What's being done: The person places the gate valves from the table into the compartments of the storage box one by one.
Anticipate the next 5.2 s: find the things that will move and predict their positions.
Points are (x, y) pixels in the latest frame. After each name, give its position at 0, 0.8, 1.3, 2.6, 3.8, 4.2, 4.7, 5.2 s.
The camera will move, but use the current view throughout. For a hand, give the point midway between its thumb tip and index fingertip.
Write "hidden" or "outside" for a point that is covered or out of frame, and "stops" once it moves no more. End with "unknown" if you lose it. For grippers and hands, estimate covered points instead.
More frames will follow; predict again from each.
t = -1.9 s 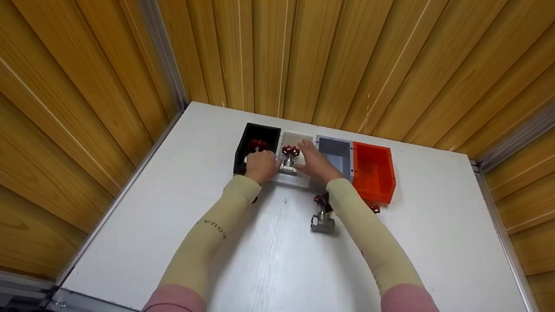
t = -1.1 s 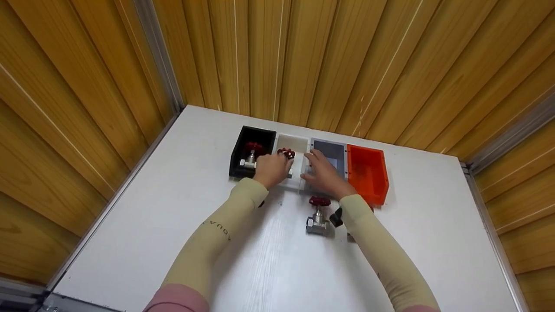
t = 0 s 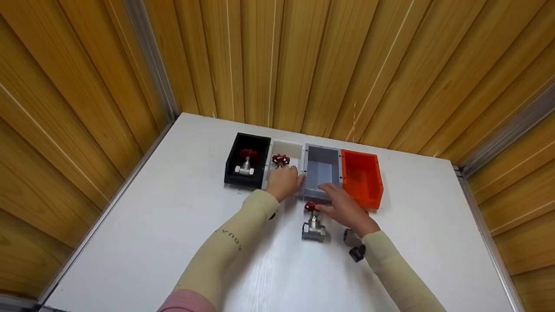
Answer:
steel gate valve with red handwheel: (314, 223) (314, 223) (314, 223) (314, 222) (320, 213) (324, 206) (324, 199) (324, 191)
right hand: (320, 200) (320, 221) (321, 226) (323, 225) (328, 217) (331, 209) (332, 203) (332, 196)

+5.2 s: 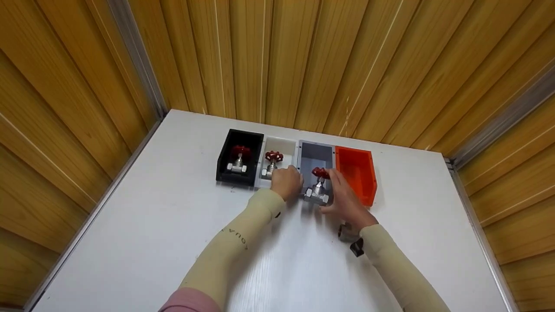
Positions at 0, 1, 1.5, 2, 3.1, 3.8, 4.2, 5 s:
steel gate valve with red handwheel: (318, 187) (318, 179) (317, 177) (317, 175) (316, 169) (313, 170) stops
right hand: (326, 192) (327, 183) (325, 180) (324, 178) (322, 171) stops

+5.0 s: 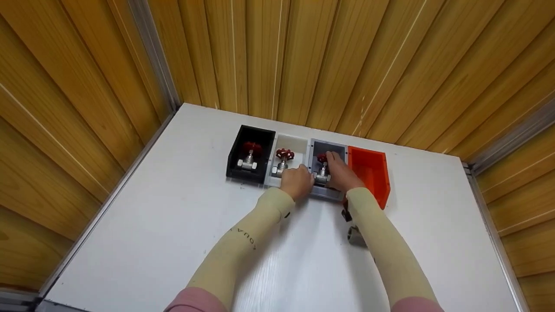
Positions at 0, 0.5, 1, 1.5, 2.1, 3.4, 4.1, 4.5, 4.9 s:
left hand: (312, 178) (312, 178) (312, 178) (312, 178) (312, 178) (314, 177) (329, 178) (335, 182) (341, 185)
right hand: (330, 171) (329, 170) (330, 169) (328, 170) (330, 171) (339, 176) (353, 187) (361, 197) (365, 208)

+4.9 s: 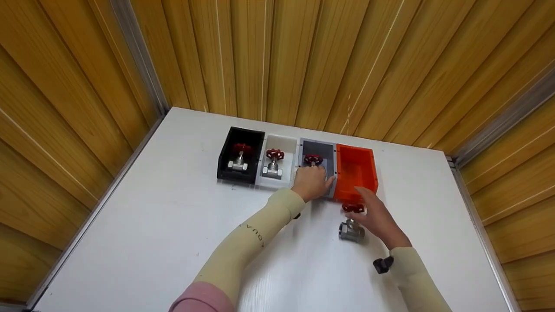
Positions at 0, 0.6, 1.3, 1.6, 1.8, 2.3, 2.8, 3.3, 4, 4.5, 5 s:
steel gate valve with red handwheel: (351, 224) (351, 224) (351, 224) (351, 224) (351, 224) (353, 222) (352, 222) (354, 218) (356, 209) (358, 202) (358, 195)
left hand: (330, 182) (337, 185) (338, 186) (342, 188) stops
right hand: (355, 203) (356, 221) (360, 225) (361, 226) (361, 225) (359, 226) (359, 225) (361, 221) (363, 211) (364, 206) (364, 198)

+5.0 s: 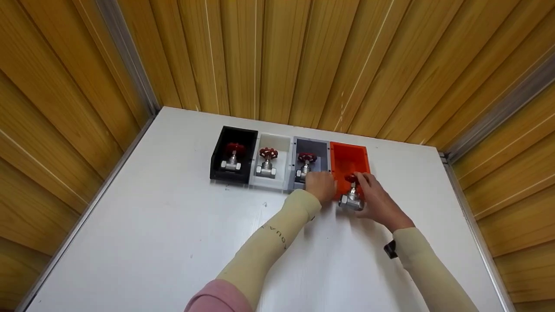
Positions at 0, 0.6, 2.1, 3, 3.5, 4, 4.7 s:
steel gate valve with red handwheel: (352, 193) (353, 188) (351, 175) (348, 173) (345, 173) stops
right hand: (358, 196) (359, 191) (358, 177) (354, 174) stops

